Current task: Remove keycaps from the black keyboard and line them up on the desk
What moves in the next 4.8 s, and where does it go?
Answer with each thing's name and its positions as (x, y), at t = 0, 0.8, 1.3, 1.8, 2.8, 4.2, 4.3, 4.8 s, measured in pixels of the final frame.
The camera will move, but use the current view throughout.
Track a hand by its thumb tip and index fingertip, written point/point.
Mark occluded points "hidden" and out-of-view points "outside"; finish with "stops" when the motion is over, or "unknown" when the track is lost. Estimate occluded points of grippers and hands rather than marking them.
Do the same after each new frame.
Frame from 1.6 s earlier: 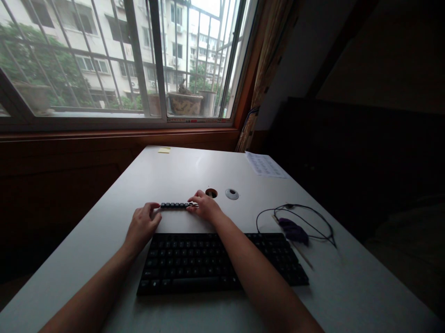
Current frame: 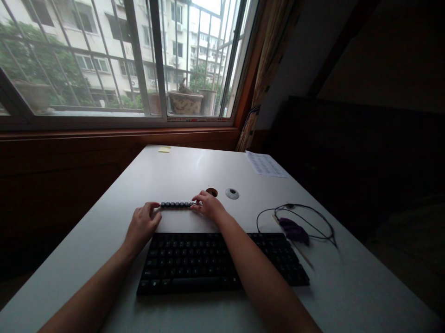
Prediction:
wire keycap puller with black handle: (200, 203) (200, 204) (200, 204) (200, 204) (220, 196) (219, 220) stops
right hand: (191, 209)/(192, 201) (192, 208)/(192, 203) (192, 207)/(191, 203) (192, 208)/(191, 203) (214, 183)/(212, 195) (210, 220)/(217, 232) (210, 219)/(217, 232) (211, 217)/(221, 230)

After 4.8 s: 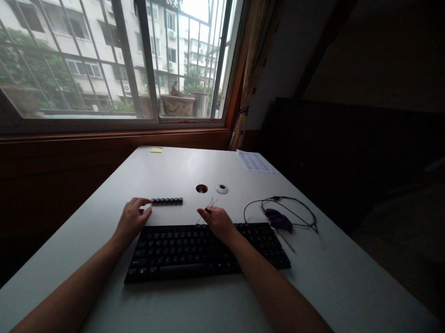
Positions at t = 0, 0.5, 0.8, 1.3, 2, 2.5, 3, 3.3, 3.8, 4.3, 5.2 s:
black keycap: (198, 228) (198, 228) (200, 222) (201, 220) (201, 220) (200, 217) (201, 215) (200, 212) (201, 203) (186, 219) (183, 221)
left hand: (151, 207)/(152, 203) (154, 209)/(157, 206) (155, 210)/(158, 208) (156, 211)/(159, 209) (156, 212)/(160, 210) (156, 212)/(159, 211) (156, 212)/(160, 211) (155, 213)/(159, 210) (162, 221)/(169, 217) (179, 228)/(182, 218) (178, 226)/(181, 219)
right hand: (199, 210)/(209, 222) (200, 209)/(211, 220) (201, 208)/(212, 220) (209, 201)/(209, 215) (201, 215)/(199, 216) (201, 220)/(200, 218) (202, 219)/(201, 216) (201, 213)/(201, 210) (205, 203)/(200, 203) (190, 219)/(186, 219) (189, 219)/(190, 217)

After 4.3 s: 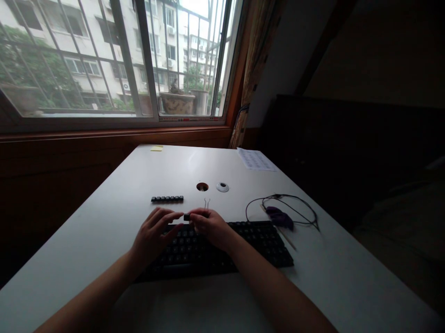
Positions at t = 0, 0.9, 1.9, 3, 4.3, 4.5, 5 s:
wire keycap puller with black handle: (206, 213) (205, 213) (204, 215) (209, 204) (197, 195) stops
black keycap: (187, 217) (184, 218) (184, 219) (194, 202) (187, 198) stops
left hand: (180, 226)/(183, 216) (179, 224)/(182, 217) (180, 225)/(183, 219) (176, 220)/(176, 223) (180, 225)/(179, 230) stops
right hand: (191, 217)/(187, 217) (190, 217)/(191, 215) (189, 220)/(189, 216) (197, 207)/(197, 202) (189, 199)/(188, 196) stops

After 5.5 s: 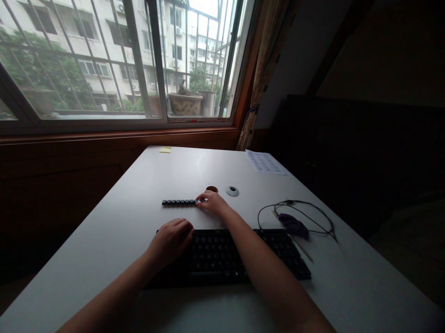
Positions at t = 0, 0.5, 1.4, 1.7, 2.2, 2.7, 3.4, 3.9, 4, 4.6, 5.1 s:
wire keycap puller with black handle: (207, 200) (207, 200) (221, 199) (221, 217) (225, 222) (223, 225) (227, 218) (225, 221) (222, 223) (212, 222) (213, 221)
black keycap: hidden hidden hidden (215, 232) (215, 232) (215, 232) (217, 229) (212, 231) (207, 231) (193, 229) (190, 227)
left hand: (192, 231)/(191, 236) (191, 231)/(190, 236) (191, 231)/(191, 236) (191, 231)/(190, 236) (191, 231)/(191, 235) (191, 232)/(190, 236) (191, 232)/(191, 236) (192, 233)/(193, 235) (194, 234)/(196, 232) (194, 236)/(195, 228) (193, 233)/(194, 227)
right hand: (197, 204)/(196, 200) (197, 204)/(196, 200) (218, 184)/(216, 194) (224, 201)/(226, 215) (226, 208)/(230, 221) (222, 215)/(228, 226) (232, 204)/(234, 217) (230, 209)/(233, 223) (227, 210)/(230, 225) (220, 213)/(219, 225) (223, 211)/(220, 224)

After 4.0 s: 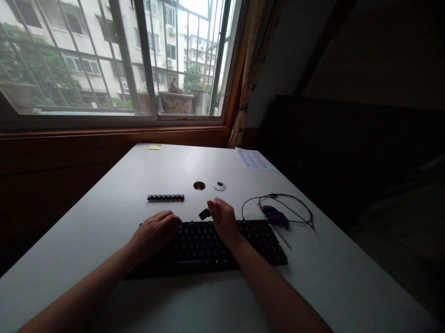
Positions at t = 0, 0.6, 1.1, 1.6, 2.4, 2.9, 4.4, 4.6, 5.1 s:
black keycap: (191, 223) (178, 222) (175, 220) (172, 215) (171, 218) (171, 220) (176, 219) (176, 219) (173, 222)
left hand: (178, 226)/(180, 225) (178, 228)/(180, 220) (177, 225)/(178, 219) (172, 219)/(174, 212) (173, 220)/(171, 218) (175, 223)/(176, 220) (176, 222)/(180, 217) (177, 222)/(179, 217) (177, 225)/(172, 225)
right hand: (210, 202)/(213, 216) (202, 204)/(203, 217) (205, 203)/(203, 215) (210, 199)/(208, 211) (209, 200)/(209, 212) (211, 198)/(211, 211) (209, 200)/(208, 212) (211, 200)/(204, 207) (191, 221)/(187, 223)

